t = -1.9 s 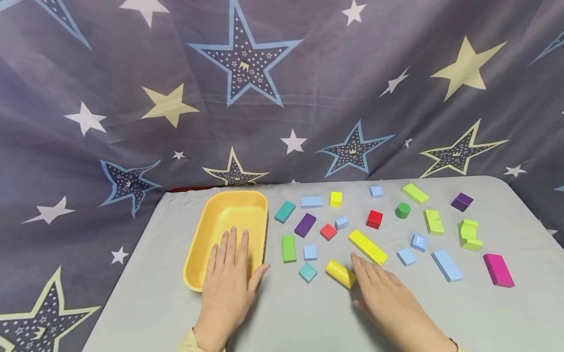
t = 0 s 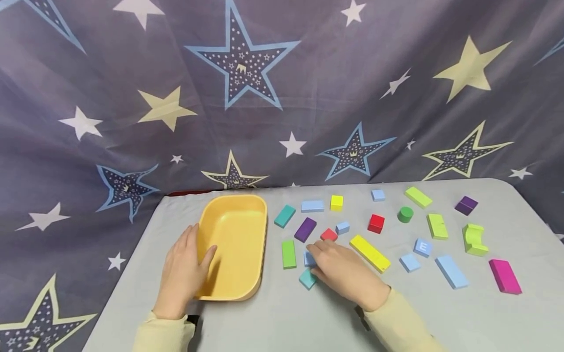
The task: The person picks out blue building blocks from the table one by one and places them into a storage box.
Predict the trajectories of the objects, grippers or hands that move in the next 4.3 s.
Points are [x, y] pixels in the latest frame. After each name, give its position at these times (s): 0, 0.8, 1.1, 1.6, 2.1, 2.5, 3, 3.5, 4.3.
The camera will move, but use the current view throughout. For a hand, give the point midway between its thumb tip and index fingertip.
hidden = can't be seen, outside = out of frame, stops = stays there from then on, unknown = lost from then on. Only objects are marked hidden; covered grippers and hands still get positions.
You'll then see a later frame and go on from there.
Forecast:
light blue square block: [309, 259] [309, 259] [309, 259] [309, 258] [305, 252] [298, 236] [282, 239] [265, 237] [255, 238]
left hand: [200, 234] [191, 242] stops
right hand: [305, 261] [306, 259] [306, 257] [307, 257] [300, 250] [292, 238] [277, 240] [260, 239] [249, 240]

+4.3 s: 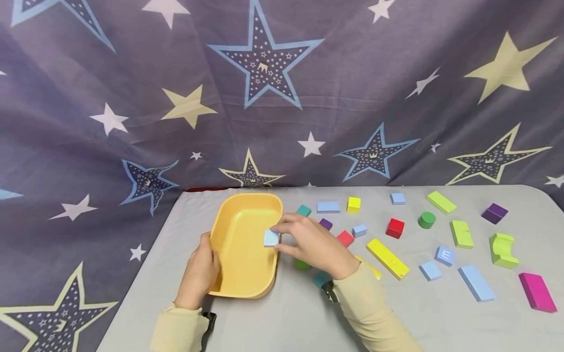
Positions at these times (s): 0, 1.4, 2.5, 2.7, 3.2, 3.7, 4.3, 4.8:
light blue square block: [271, 238] [263, 245] [259, 246] [258, 246] [257, 252] [256, 255] [256, 260] [256, 261]
right hand: [265, 239] [257, 246] [253, 246] [254, 247] [251, 253] [251, 257] [255, 260] [253, 262]

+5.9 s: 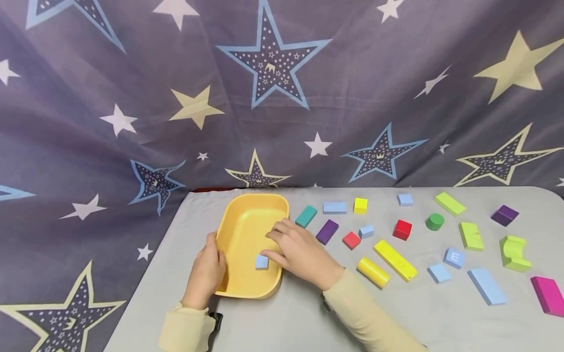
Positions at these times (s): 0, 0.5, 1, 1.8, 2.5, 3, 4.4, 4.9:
right hand: [258, 243] [277, 237] [296, 233] [323, 219] [337, 221] [341, 224] [352, 230] [351, 230]

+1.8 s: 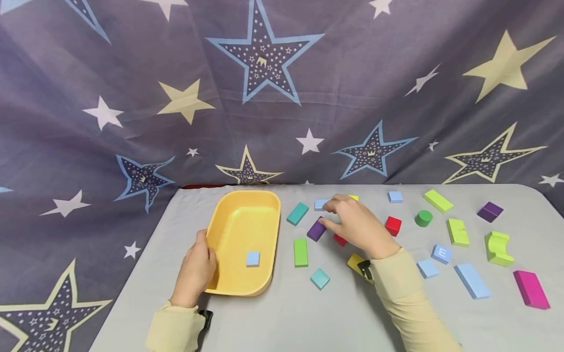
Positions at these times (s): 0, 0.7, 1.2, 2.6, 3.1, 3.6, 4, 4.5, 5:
small light blue block: hidden hidden hidden [354, 230] [353, 230] [354, 228] [353, 226] [352, 224] [344, 223]
right hand: [315, 216] [329, 218] [333, 221] [343, 227] [342, 227] [341, 228] [342, 228] [343, 227] [333, 224]

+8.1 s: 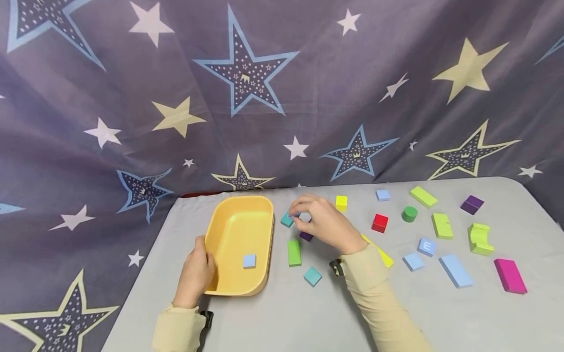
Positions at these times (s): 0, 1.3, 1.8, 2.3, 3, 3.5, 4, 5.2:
small light blue block: [297, 218] [278, 230] [270, 235] [264, 243] [260, 248] [257, 255] [252, 260] [248, 282]
right hand: [285, 218] [266, 230] [258, 235] [253, 243] [249, 249] [246, 254] [243, 257] [242, 267]

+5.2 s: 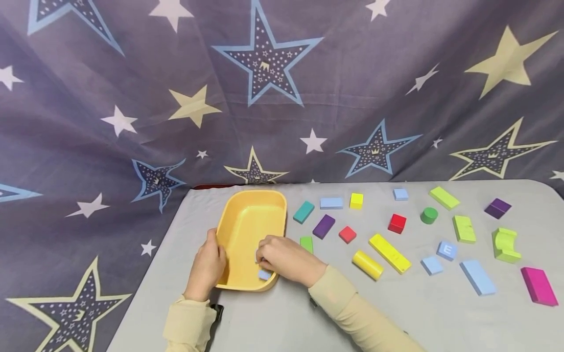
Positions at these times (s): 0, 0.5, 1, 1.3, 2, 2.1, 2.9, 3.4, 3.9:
right hand: [255, 262] [253, 261] [254, 261] [253, 259] [262, 234] [265, 231] [279, 215] [288, 212] [295, 207]

